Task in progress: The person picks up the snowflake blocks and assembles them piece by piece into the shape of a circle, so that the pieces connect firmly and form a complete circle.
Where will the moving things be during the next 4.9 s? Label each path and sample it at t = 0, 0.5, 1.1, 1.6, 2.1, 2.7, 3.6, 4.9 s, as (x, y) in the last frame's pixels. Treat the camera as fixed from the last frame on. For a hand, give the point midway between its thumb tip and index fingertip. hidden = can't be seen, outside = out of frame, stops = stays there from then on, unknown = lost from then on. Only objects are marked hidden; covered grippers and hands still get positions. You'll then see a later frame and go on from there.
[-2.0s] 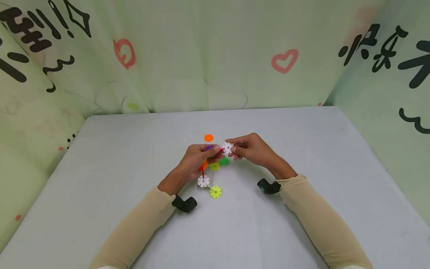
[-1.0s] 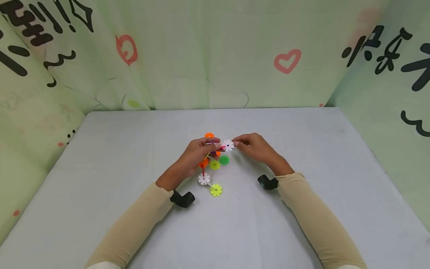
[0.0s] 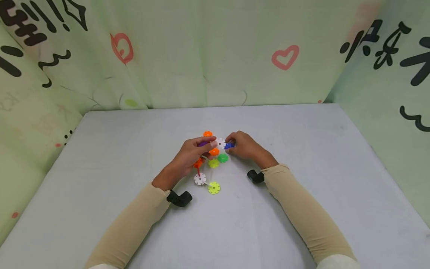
white snowflake block: (220, 143) (221, 143) (220, 142) (219, 141) (221, 140) (218, 139) (219, 136) (221, 135)
blue snowflake block: (230, 146) (231, 143) (231, 141) (228, 143) (229, 142) (228, 140) (227, 138) (229, 136)
left hand: (222, 142) (222, 142) (221, 141) (220, 138) (221, 139) (218, 137) (219, 135) (222, 133)
right hand: (232, 147) (234, 145) (237, 142) (235, 144) (235, 144) (232, 143) (235, 138) (238, 136)

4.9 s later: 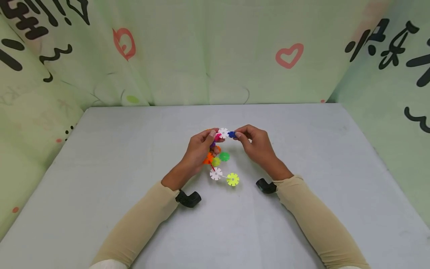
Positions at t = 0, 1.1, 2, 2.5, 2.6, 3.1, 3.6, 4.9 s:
multicolored snowflake block chain: (209, 159) (207, 159) (208, 163) (208, 171) (206, 171) (205, 173) stops
white snowflake block: (223, 133) (223, 133) (222, 136) (213, 141) (212, 143) (208, 140) stops
blue snowflake block: (232, 134) (232, 135) (229, 137) (220, 138) (220, 140) (220, 140) (221, 141) hidden
green snowflake block: (225, 156) (225, 156) (225, 156) (225, 156) (225, 156) (226, 156) (232, 139) (225, 142)
left hand: (224, 131) (224, 131) (223, 134) (220, 137) (219, 136) (224, 141) (225, 143) (223, 146)
right hand: (241, 135) (241, 135) (237, 138) (234, 147) (232, 151) (232, 156) (238, 138) (232, 141)

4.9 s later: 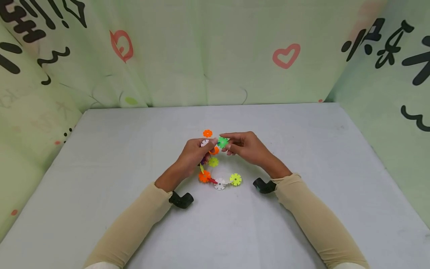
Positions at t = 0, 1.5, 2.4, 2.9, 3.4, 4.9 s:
multicolored snowflake block chain: (205, 176) (202, 183) (207, 184) (206, 185) (207, 185) (209, 188)
white snowflake block: (205, 143) (194, 155) hidden hidden hidden (191, 165)
blue snowflake block: hidden hidden (203, 151) hidden hidden (192, 159)
green snowflake block: (223, 143) (203, 142) (209, 143) (207, 144) (208, 144) (196, 152)
orange snowflake block: (215, 151) (220, 143) (217, 141) (214, 142) (213, 142) (201, 146)
left hand: (221, 146) (210, 138) (215, 139) (215, 140) (214, 140) (207, 142)
right hand: (230, 141) (225, 145) (223, 143) (222, 145) (220, 143) (213, 133)

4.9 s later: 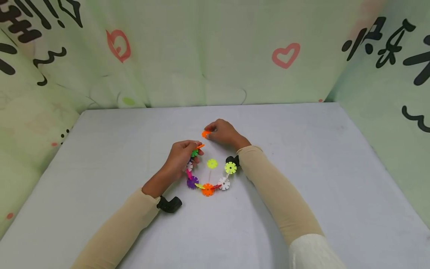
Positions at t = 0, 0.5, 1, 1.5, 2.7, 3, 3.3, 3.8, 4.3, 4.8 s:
multicolored snowflake block chain: (208, 190) (209, 192) (209, 191) (214, 189) (216, 189) (215, 188) (215, 186) (217, 186) stops
orange snowflake block: (206, 134) (208, 135) (213, 138) (220, 140) (212, 144) (206, 143) stops
yellow snowflake block: (212, 164) (212, 164) (212, 164) (212, 164) (212, 164) (212, 164) (212, 164) (214, 161) (214, 145) (212, 145)
left hand: (206, 143) (207, 145) (212, 143) (213, 143) (215, 144) (208, 141) stops
right hand: (213, 134) (213, 135) (220, 137) (227, 138) (219, 141) (220, 140) (218, 155) (220, 160) (223, 144) (221, 146)

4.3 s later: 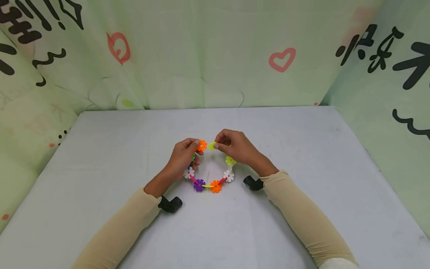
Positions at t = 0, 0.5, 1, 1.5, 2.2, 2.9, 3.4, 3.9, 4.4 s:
multicolored snowflake block chain: (216, 187) (218, 187) (219, 189) (218, 188) (221, 185) (222, 183) (228, 180) (231, 180) (229, 170)
white snowflake block: (189, 173) (190, 175) (190, 177) (191, 175) (193, 178) (193, 178) (198, 178) (201, 180) (201, 170)
blue snowflake block: hidden (191, 167) (191, 168) (191, 169) (192, 171) hidden hidden (199, 173) (198, 163)
green snowflake block: (194, 157) (195, 158) (195, 161) (195, 160) (197, 162) hidden hidden (202, 164) (199, 156)
orange snowflake block: (202, 146) (203, 147) (203, 150) (203, 147) (206, 149) (206, 150) (208, 149) (210, 151) (207, 143)
left hand: (207, 142) (207, 144) (210, 147) (209, 145) (213, 145) (214, 146) (217, 144) (217, 147) (214, 140)
right hand: (221, 145) (219, 147) (218, 150) (240, 156) (230, 152) (228, 148) (228, 146) (229, 147) (233, 149)

